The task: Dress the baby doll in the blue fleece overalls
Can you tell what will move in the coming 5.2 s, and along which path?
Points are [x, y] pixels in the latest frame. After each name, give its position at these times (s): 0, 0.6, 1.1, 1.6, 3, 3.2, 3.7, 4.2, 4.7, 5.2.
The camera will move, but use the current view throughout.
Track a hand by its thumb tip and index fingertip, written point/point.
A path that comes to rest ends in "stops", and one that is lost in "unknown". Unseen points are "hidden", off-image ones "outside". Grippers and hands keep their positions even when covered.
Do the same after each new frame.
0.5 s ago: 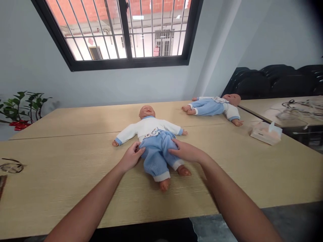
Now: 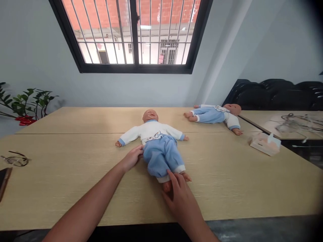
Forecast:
baby doll in white top: [156, 139] [156, 138] [158, 141] [158, 145] [159, 148] [160, 150] [156, 148] [153, 148] [153, 148] [150, 150]
blue fleece overalls: [161, 154] [164, 150] [166, 152] [166, 158] [166, 163] [165, 163] [156, 158] [150, 158] [149, 159] [143, 161]
left hand: [146, 152]/[150, 149] [149, 151]/[148, 151] [145, 143]/[143, 142] [148, 147]/[150, 145] [145, 152]/[144, 147] [155, 180]/[149, 168] [128, 177]/[124, 166] [127, 181]/[121, 171] [150, 203]/[150, 195] [117, 201]/[117, 190]
right hand: [167, 189]/[168, 171] [185, 168]/[187, 165] [190, 193]/[191, 187] [192, 195]/[192, 198] [184, 209]/[188, 209] [159, 224]/[167, 216] [183, 170]/[180, 170] [162, 160]/[162, 156] [167, 161]/[166, 161] [166, 157]/[167, 155]

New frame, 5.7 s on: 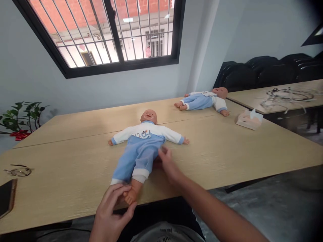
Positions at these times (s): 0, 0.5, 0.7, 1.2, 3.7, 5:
baby doll in white top: [145, 141] [144, 141] [145, 141] [147, 141] [151, 139] [150, 141]
blue fleece overalls: [139, 152] [141, 151] [143, 151] [145, 150] hidden [152, 151]
left hand: [132, 199]/[130, 188] [121, 188]/[111, 174] [127, 189]/[126, 177] [137, 175]/[133, 196] [159, 176]/[162, 181] [142, 139]/[139, 139]

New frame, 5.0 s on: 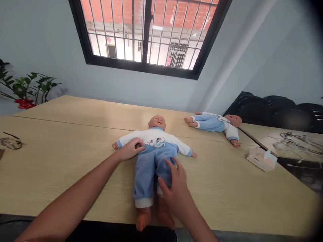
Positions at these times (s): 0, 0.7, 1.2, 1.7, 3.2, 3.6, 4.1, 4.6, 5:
blue fleece overalls: [155, 163] [154, 166] [152, 165] [152, 166] [149, 167] [150, 167] stops
left hand: [146, 146]/[143, 145] [138, 143]/[140, 139] [137, 139]/[137, 137] [142, 141]/[141, 137] [133, 139]/[131, 142] [135, 140]/[131, 144] [134, 140]/[131, 142] [133, 139]/[133, 141] [133, 138]/[135, 139]
right hand: [162, 175]/[165, 159] [145, 144]/[146, 141] [148, 144]/[154, 148] [146, 139]/[149, 139] [143, 139]/[141, 139] [140, 131]/[138, 132] [132, 131]/[125, 126] [149, 131]/[146, 129] [152, 137]/[143, 136]

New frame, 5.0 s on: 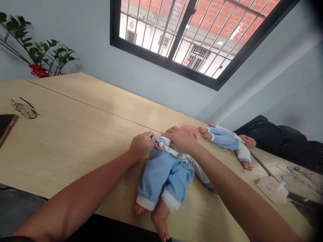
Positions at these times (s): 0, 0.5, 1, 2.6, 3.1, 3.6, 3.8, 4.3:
baby doll in white top: [173, 161] [169, 161] [168, 160] [168, 155] [167, 153] [166, 154] stops
blue fleece overalls: [167, 172] [163, 174] [162, 173] [163, 169] [161, 166] [159, 169] stops
left hand: [153, 138]/[153, 139] [151, 136]/[153, 138] [152, 136]/[152, 137] [152, 143]/[154, 138] [140, 130]/[134, 135] [141, 133]/[136, 136] stops
right hand: [171, 142]/[161, 138] [156, 144]/[154, 140] [161, 146]/[164, 142] [159, 128]/[163, 130] [173, 130]/[176, 132] [170, 133]/[175, 136] [178, 136]/[180, 143] [188, 158]/[186, 163]

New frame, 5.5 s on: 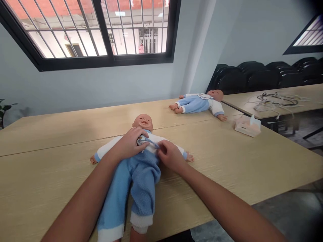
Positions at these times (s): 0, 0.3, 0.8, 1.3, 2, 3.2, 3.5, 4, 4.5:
left hand: [147, 143]/[148, 138] [144, 140]/[147, 138] [144, 137]/[145, 135] [145, 139]/[147, 135] [148, 137]/[143, 145] [147, 138]/[151, 136] [145, 134]/[148, 133] [149, 143]/[152, 138] [154, 147]/[154, 141]
right hand: [159, 150]/[159, 151] [160, 148]/[160, 148] [161, 151]/[159, 150] [170, 158]/[167, 142] [160, 149]/[161, 151] [171, 130]/[175, 120] [150, 143]/[145, 136] [156, 137]/[156, 141] [158, 137]/[158, 140]

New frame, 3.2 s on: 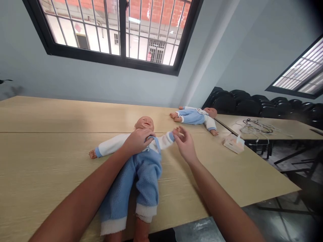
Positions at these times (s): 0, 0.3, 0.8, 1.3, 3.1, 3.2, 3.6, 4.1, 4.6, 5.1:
baby doll in white top: [140, 155] [140, 155] [140, 155] [141, 155] [145, 156] [145, 155] [146, 152] stops
blue fleece overalls: [136, 172] [136, 173] [136, 173] [137, 173] [136, 173] [136, 173] [138, 168] [141, 168] [142, 166] [144, 165]
left hand: [152, 138]/[155, 138] [152, 134]/[154, 134] [153, 143]/[157, 139] [158, 148]/[158, 142] [152, 133]/[153, 124] [152, 132]/[153, 124] [151, 126]/[151, 120] [163, 142]/[163, 133] [175, 182]/[183, 175] [145, 141]/[148, 137]
right hand: [174, 135]/[178, 127] [155, 143]/[151, 136] [162, 138]/[160, 142] [163, 139]/[161, 142] [161, 138]/[161, 139] [165, 136]/[166, 138] [165, 158]/[165, 159] [164, 148]/[160, 147] [166, 147]/[160, 139] [166, 142]/[163, 138]

